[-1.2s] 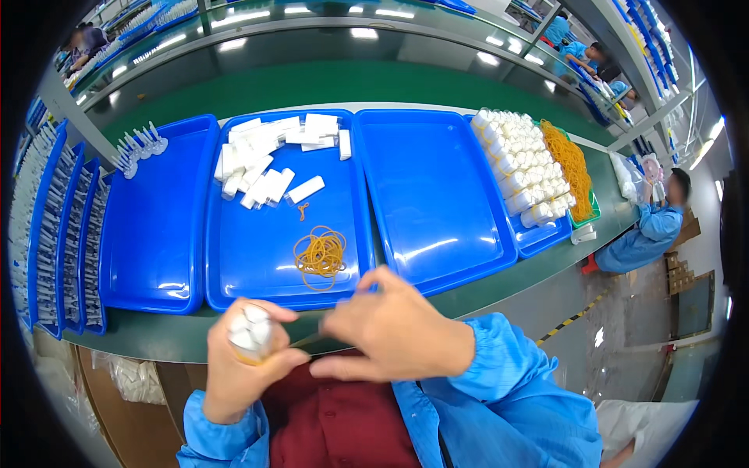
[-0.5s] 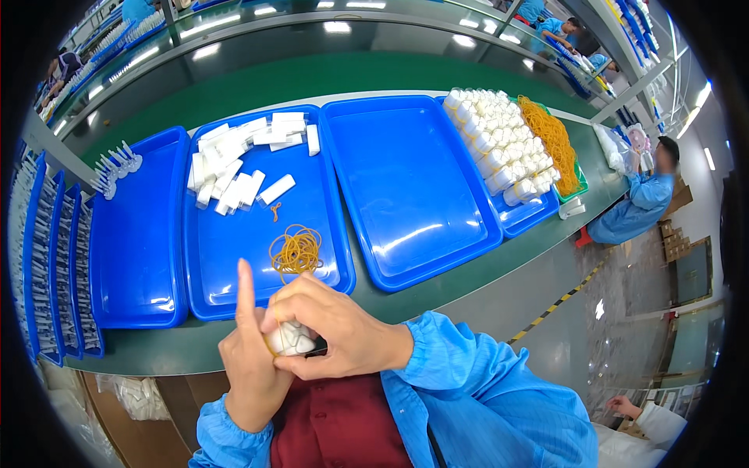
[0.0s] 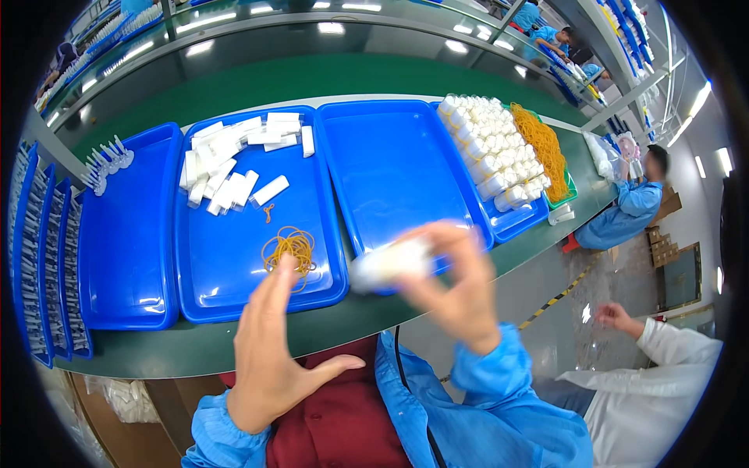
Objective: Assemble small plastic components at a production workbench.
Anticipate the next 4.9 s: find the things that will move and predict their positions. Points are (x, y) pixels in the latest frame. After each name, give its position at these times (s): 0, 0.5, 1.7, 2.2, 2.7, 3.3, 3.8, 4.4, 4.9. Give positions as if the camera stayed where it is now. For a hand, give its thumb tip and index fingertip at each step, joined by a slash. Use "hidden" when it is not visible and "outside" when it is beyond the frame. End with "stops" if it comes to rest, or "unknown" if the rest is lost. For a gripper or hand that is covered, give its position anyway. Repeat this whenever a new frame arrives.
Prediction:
rubber-banded bundle of white pieces: (391, 266) (512, 196) hidden hidden hidden hidden hidden hidden hidden
clear pronged plastic holder: hidden hidden (122, 139) (212, 282) (275, 330) (239, 323) (244, 325) (257, 330) (256, 341)
white rectangular piece: (270, 190) (270, 190) (270, 210) (298, 224) (283, 294) (234, 306) (244, 314) (258, 316) hidden
white rectangular piece: hidden hidden hidden hidden hidden hidden (282, 174) (266, 211) (268, 320)
white rectangular piece: hidden hidden hidden hidden hidden hidden (258, 186) (234, 193) (234, 193)
left hand: (349, 354)/(287, 262) (277, 333)/(251, 281) (134, 149)/(134, 145) (222, 315)/(221, 305) (286, 353)/(274, 346) (252, 345)/(233, 343) (260, 347)/(246, 338) (273, 355)/(270, 342) (264, 353)/(235, 342)
right hand: (398, 280)/(417, 232) (498, 198)/(510, 185) (276, 216)/(265, 188) (307, 209)/(297, 187) (286, 279)/(276, 238) (259, 194)/(240, 186) (294, 176)/(283, 164) (261, 218)/(255, 185) (267, 345)/(252, 287)

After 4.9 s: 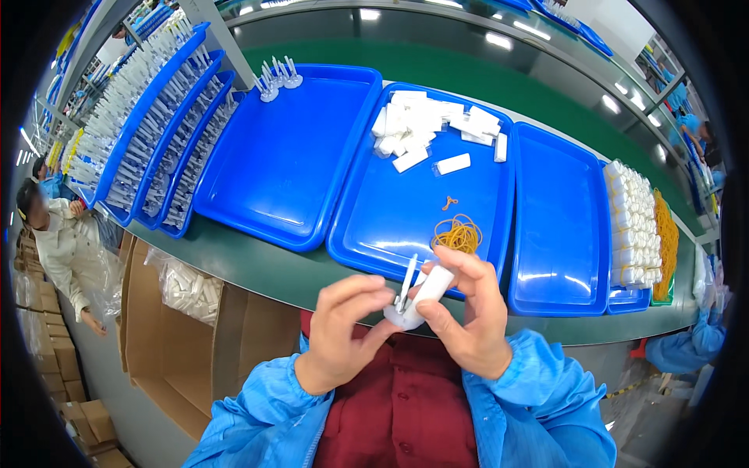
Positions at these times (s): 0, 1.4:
clear pronged plastic holder: (405, 302) (372, 268)
white rectangular piece: (432, 288) (357, 250)
white rectangular piece: (453, 164) (387, 250)
left hand: (399, 315)/(392, 294) (370, 288)/(368, 277)
right hand: (417, 309)/(432, 252) (424, 163)/(413, 151)

